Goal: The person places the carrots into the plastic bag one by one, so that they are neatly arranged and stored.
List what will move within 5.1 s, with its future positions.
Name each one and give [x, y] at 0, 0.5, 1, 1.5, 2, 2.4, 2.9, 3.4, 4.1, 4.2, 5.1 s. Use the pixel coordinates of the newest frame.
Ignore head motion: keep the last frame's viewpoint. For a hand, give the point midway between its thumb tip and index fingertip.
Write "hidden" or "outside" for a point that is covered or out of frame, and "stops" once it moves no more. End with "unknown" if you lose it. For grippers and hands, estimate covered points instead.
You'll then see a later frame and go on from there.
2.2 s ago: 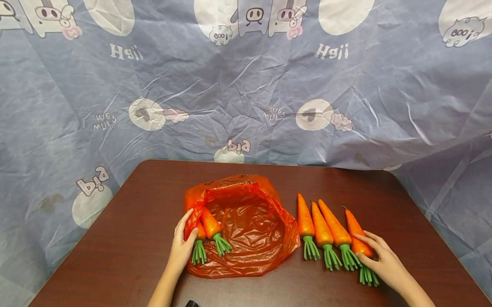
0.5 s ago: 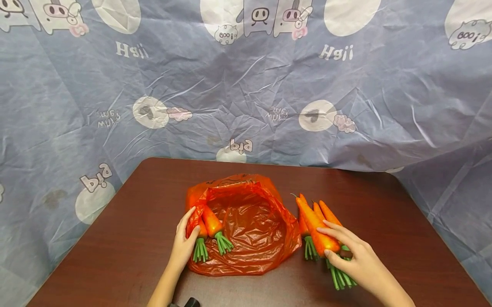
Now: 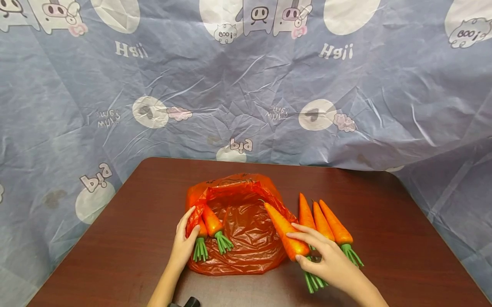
orange toy carrot: [289, 237] [263, 235] [240, 223] [226, 213] stops
right hand: [295, 246] [268, 242] [246, 230] [230, 219] [225, 217] [226, 218] [225, 218] [229, 214] [247, 207] [251, 206] [317, 214]

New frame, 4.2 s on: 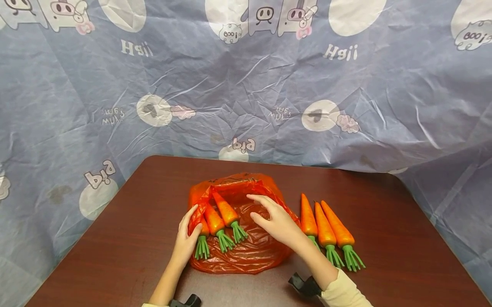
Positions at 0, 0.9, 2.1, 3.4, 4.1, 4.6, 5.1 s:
orange toy carrot: [339, 229] [339, 229] [339, 227] [336, 218] [303, 219] [279, 225] [256, 216]
right hand: [253, 205] [319, 215] [342, 234] [341, 225] [309, 228] [285, 235] [262, 225]

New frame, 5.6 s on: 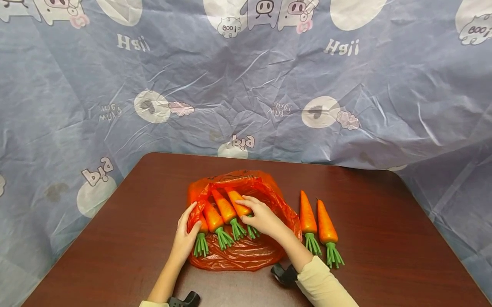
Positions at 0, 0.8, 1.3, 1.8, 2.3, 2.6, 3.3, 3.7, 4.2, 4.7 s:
right hand: [244, 210] [243, 210] [244, 211] [243, 211] [245, 209] [260, 207] [313, 212] [338, 221] [341, 226] [335, 229]

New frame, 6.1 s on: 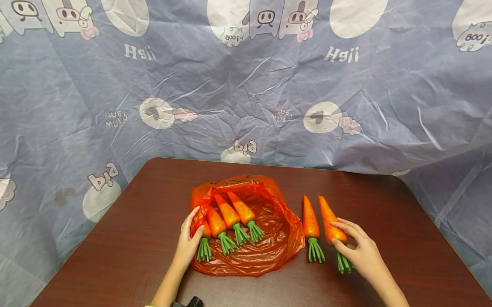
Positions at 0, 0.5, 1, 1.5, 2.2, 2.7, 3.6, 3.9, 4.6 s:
orange toy carrot: [331, 223] [317, 225] [302, 231] [282, 240] [260, 231] [249, 221] [239, 207] stops
right hand: [336, 232] [325, 235] [311, 242] [291, 252] [266, 241] [254, 229] [243, 213] stops

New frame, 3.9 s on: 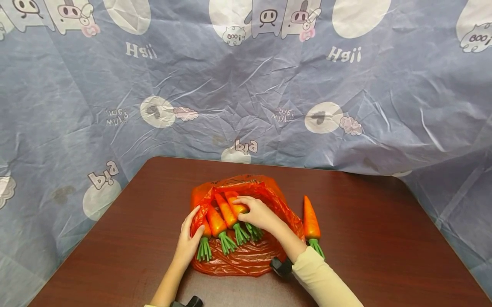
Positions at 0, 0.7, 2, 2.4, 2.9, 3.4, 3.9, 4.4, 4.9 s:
orange toy carrot: [237, 205] [237, 203] [241, 207] [247, 207] stops
orange toy carrot: [311, 222] [311, 222] [311, 222] [311, 222] [311, 222] [311, 222] [311, 220] [312, 219] [317, 213]
right hand: [241, 209] [241, 210] [243, 214] [265, 204] [331, 205] [321, 225] [315, 230] [316, 226] [322, 220]

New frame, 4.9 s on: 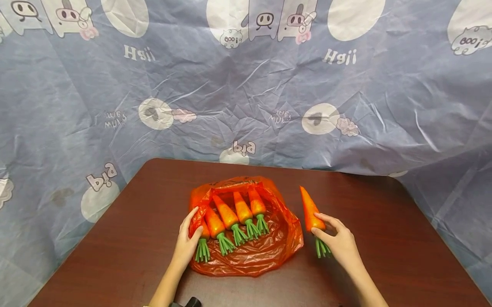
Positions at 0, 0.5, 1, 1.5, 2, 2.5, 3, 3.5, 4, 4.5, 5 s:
orange toy carrot: [311, 212] [300, 210] [273, 219] [255, 218] [243, 211] [237, 206] [236, 204] [237, 204] [241, 206] stops
right hand: [319, 220] [310, 221] [283, 228] [262, 226] [248, 218] [240, 213] [238, 211] [239, 213] [244, 217] [244, 216] [248, 215]

